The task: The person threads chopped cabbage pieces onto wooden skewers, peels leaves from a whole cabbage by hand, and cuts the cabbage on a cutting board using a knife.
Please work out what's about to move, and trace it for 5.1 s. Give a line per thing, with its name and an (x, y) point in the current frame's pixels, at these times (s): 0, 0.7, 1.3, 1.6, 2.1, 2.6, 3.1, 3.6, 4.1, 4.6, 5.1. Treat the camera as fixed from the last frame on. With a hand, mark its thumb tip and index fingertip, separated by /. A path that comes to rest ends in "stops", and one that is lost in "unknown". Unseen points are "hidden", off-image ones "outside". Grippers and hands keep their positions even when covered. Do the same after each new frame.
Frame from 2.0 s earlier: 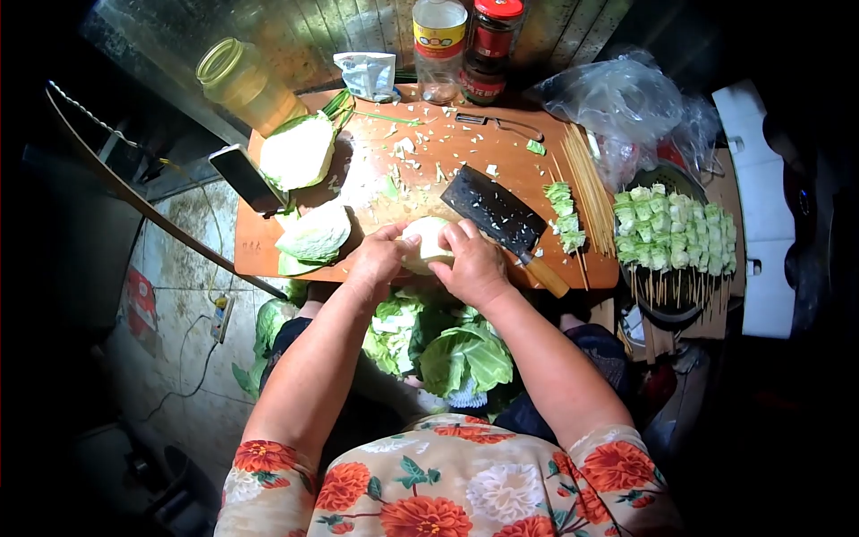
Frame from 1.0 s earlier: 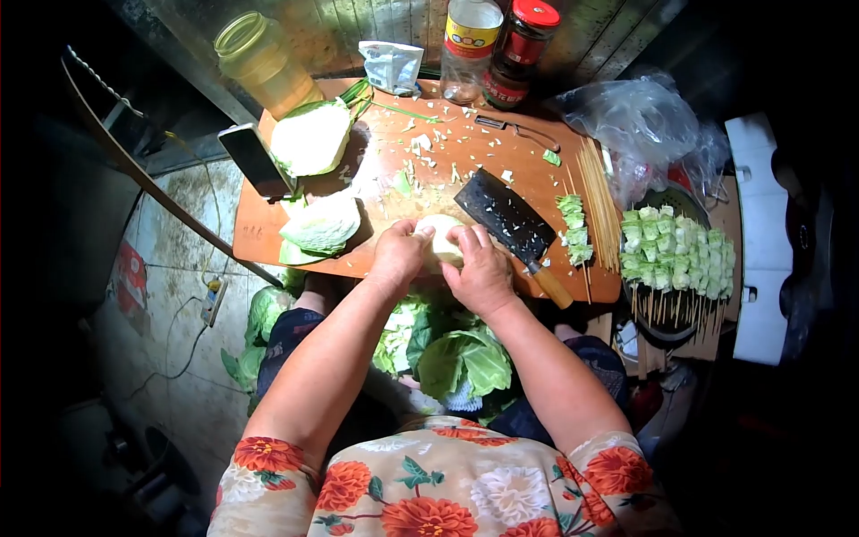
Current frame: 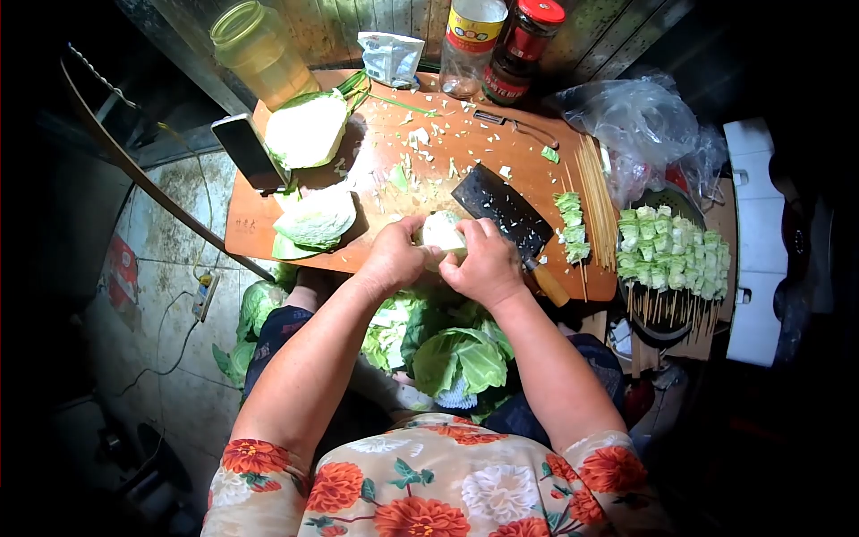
cleaver with wooden handle: (505, 215) (505, 215) (505, 215) (505, 215) (505, 215) (505, 215) (505, 212) (508, 215) (488, 237) (485, 220) (488, 232)
pale cabbage chunk: (442, 236) (443, 238) (445, 241) (445, 241) (447, 240) (402, 200) (394, 199) stops
cabbage core piece: hidden hidden hidden hidden (476, 245) (474, 254) (472, 263) (466, 237) (464, 237) (467, 236) (471, 242)
left hand: (436, 249)/(432, 226) (439, 252)/(427, 223) (438, 255)/(432, 225) (440, 248)/(432, 229) (457, 243)/(436, 213) (392, 205)/(365, 192) (442, 250)/(428, 225) (464, 244)/(449, 236) (466, 241)/(448, 239) (470, 244)/(451, 243) (449, 241)/(443, 219)
right hand: (452, 254)/(462, 227) (458, 252)/(464, 224) (460, 252)/(465, 228) (463, 249)/(466, 229) (465, 259)/(468, 231) (482, 256)/(470, 231) (523, 268)/(528, 227) (520, 275)/(529, 254) (482, 307)/(487, 299) (471, 277)/(483, 276) (496, 303)/(506, 283)

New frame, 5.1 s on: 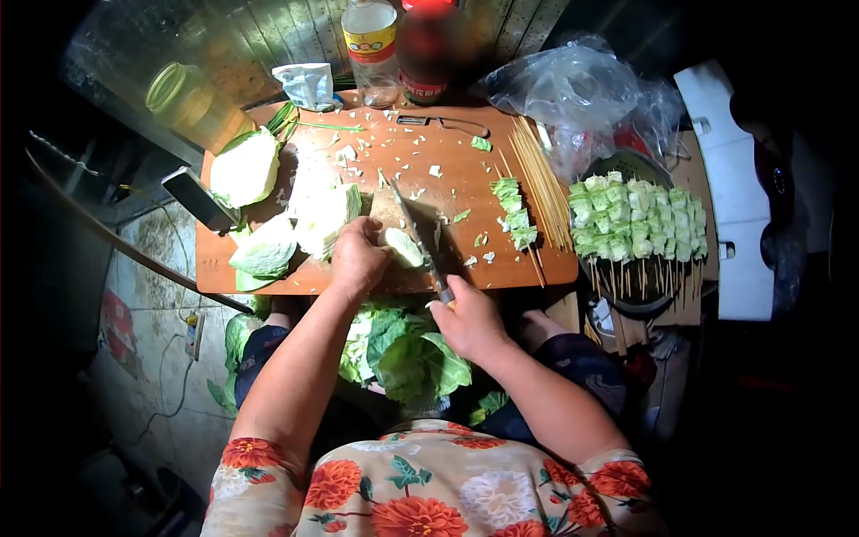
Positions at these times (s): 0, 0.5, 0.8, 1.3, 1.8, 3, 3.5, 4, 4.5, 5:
cleaver with wooden handle: (416, 235) (414, 249) (414, 251) (405, 231) (435, 230) (406, 229) (395, 250) (392, 250) (406, 237) (433, 211)
cabbage core piece: (404, 247) (399, 249) (399, 249) (396, 249) (399, 236) (399, 241) (390, 244) (393, 246) (412, 237) (414, 233)
left hand: (386, 250)/(378, 229) (400, 245)/(381, 234) (402, 246)/(383, 235) (404, 249)/(387, 232) (395, 237)/(388, 237) (385, 248)/(381, 241) (384, 249)/(377, 246) (388, 255)/(381, 251) (394, 261)/(394, 257) (400, 246)/(392, 237)
right hand: (434, 304)/(446, 282) (433, 322)/(443, 304) (435, 324)/(444, 308) (425, 296)/(435, 290) (441, 294)/(452, 288) (425, 298)/(433, 289) (420, 319)/(431, 306) (413, 306)/(425, 297) (426, 298)/(436, 291) (449, 285)/(460, 268)

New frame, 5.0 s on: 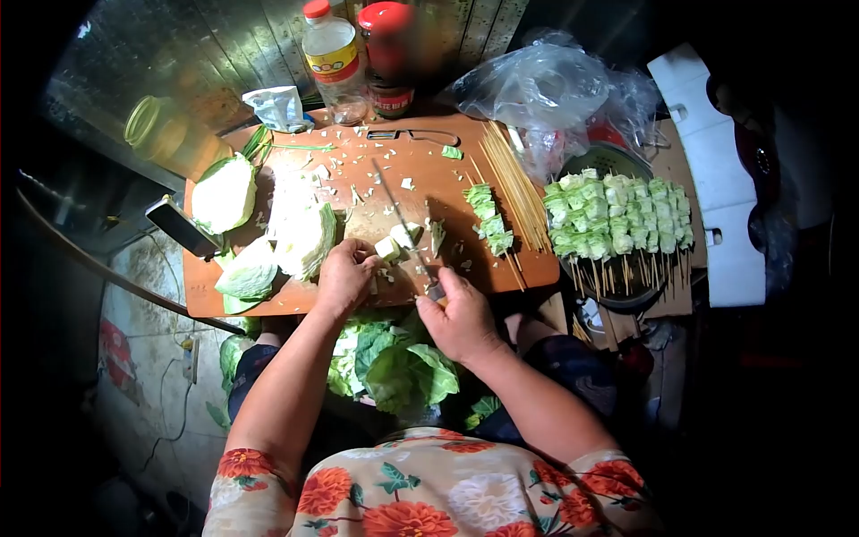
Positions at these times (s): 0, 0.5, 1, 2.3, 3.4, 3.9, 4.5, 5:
cleaver with wooden handle: (403, 226) (429, 208) (438, 191) (364, 249) (384, 227) (386, 251) (383, 260) (383, 260)
pale cabbage chunk: (306, 240) (306, 240) (306, 240) (345, 257) (307, 251) stops
cabbage core piece: (389, 247) (407, 228) hidden (427, 219) stops
wooden skewer threaded with cabbage: (489, 222) (489, 222) (489, 222) (489, 222) (489, 222) (489, 222) (489, 221) (392, 230)
small stack of cut cabbage leaves: hidden hidden hidden hidden hidden (329, 228) (356, 207) (328, 190)
left hand: (377, 261)/(369, 253) (403, 249)/(393, 231) (389, 217)/(387, 199) (333, 241)/(336, 230) (363, 240)/(358, 226) (332, 239)/(317, 222) (353, 221)/(349, 207) (322, 202)/(320, 193)
right hand: (423, 298)/(433, 279) (441, 297)/(446, 281) (448, 292)/(457, 281) (413, 313)/(421, 306) (412, 298)/(425, 275) (418, 314)/(427, 278) (506, 259)/(521, 252) (434, 295)/(437, 287)

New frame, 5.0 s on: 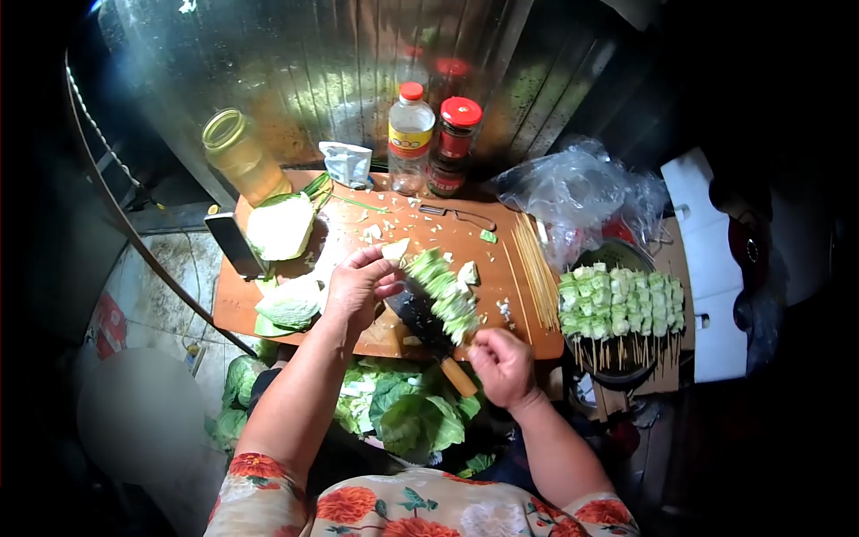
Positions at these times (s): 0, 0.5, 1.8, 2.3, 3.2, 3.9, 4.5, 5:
cleaver with wooden handle: (424, 320) (424, 320) (424, 320) (424, 320) (429, 316) (420, 293) (390, 288) (407, 303)
wooden skewer threaded with cabbage: (443, 294) (412, 309) (408, 310) (403, 307) (388, 290) (365, 286) (393, 284) (368, 276)
small stack of cut cabbage leaves: (395, 251) (375, 246) (389, 262) (390, 263) hidden hidden hidden hidden
left hand: (389, 259)/(387, 251) (367, 257)/(363, 244) (388, 265)/(387, 258) (382, 270)/(381, 260) (368, 268)/(363, 260) (369, 282)/(359, 252) (401, 294)/(389, 268) (361, 279)/(357, 251)
right hand: (473, 349)/(475, 344) (449, 360)/(449, 353) (427, 359)/(433, 361) (417, 357)/(423, 360) (443, 347)/(450, 336) (430, 362)/(440, 340) (425, 362)/(435, 333) (429, 371)/(440, 348)

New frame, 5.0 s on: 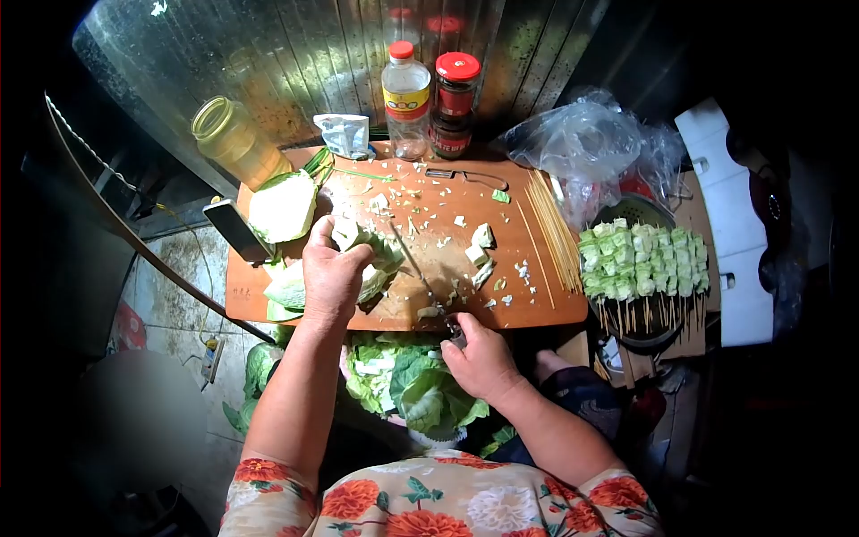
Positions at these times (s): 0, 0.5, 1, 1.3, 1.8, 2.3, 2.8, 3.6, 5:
cleaver with wooden handle: (417, 273) (431, 254) (444, 250) (398, 262) (400, 270) (413, 261) (402, 268) (394, 270) (444, 277)
wooden skewer threaded with cabbage: (372, 247) (398, 269) (399, 267) (397, 264) (393, 259) (353, 237) (372, 248) (401, 261) (417, 278)
left hand: (364, 250)/(357, 221) (369, 259)/(376, 217) (411, 277)/(410, 253) (406, 270)/(402, 259) (401, 267)/(394, 248) (363, 249)/(344, 213) (383, 250)/(377, 230) (398, 263)/(387, 242) (410, 271)/(398, 247)
right hand: (446, 343)/(456, 318) (444, 329)/(459, 313) (453, 323)/(466, 300) (445, 339)/(452, 304) (448, 347)/(452, 308) (447, 342)/(452, 320) (442, 347)/(450, 317) (441, 348)/(446, 312) (450, 346)/(454, 335)

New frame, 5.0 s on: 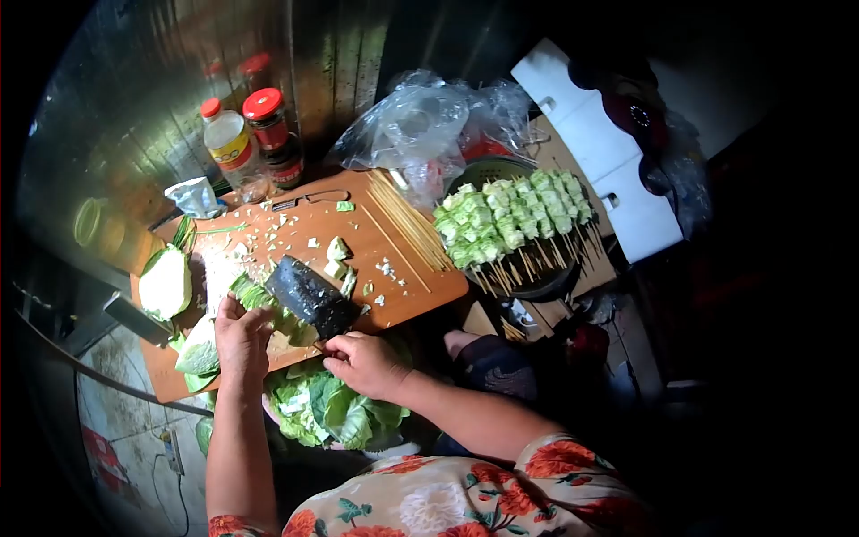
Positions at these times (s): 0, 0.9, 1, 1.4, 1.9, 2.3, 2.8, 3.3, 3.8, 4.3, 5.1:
cleaver with wooden handle: (313, 298) (313, 298) (313, 298) (313, 298) (313, 298) (310, 298) (309, 305) (296, 348) (279, 319) (282, 321) (265, 312)
pale cabbage chunk: (251, 316) (251, 316) (251, 316) (251, 316) (251, 316) (245, 317) (250, 317) (264, 316) (276, 317) (277, 316) (255, 323)
wooden skewer threaded with cabbage: (272, 310) (575, 202) (575, 202) (572, 199) (563, 198) stops
left hand: (264, 306)/(250, 288) (265, 301)/(267, 290) (269, 302)/(270, 289) (274, 301)/(273, 288) (246, 302)/(237, 285) (232, 328)/(214, 312) (237, 329)/(220, 310) (250, 324)/(237, 310) (263, 314)/(246, 302) (260, 307)/(247, 303) (245, 321)/(228, 310)
right hand: (328, 362)/(330, 351) (571, 246)/(568, 247) (574, 247)/(572, 248) (569, 240)/(570, 242) (444, 280)/(444, 265) (337, 361)/(334, 319) (347, 354)/(343, 316) (381, 383)/(356, 360) (322, 371)/(322, 343) (322, 366)/(322, 341) (299, 348)/(304, 331)

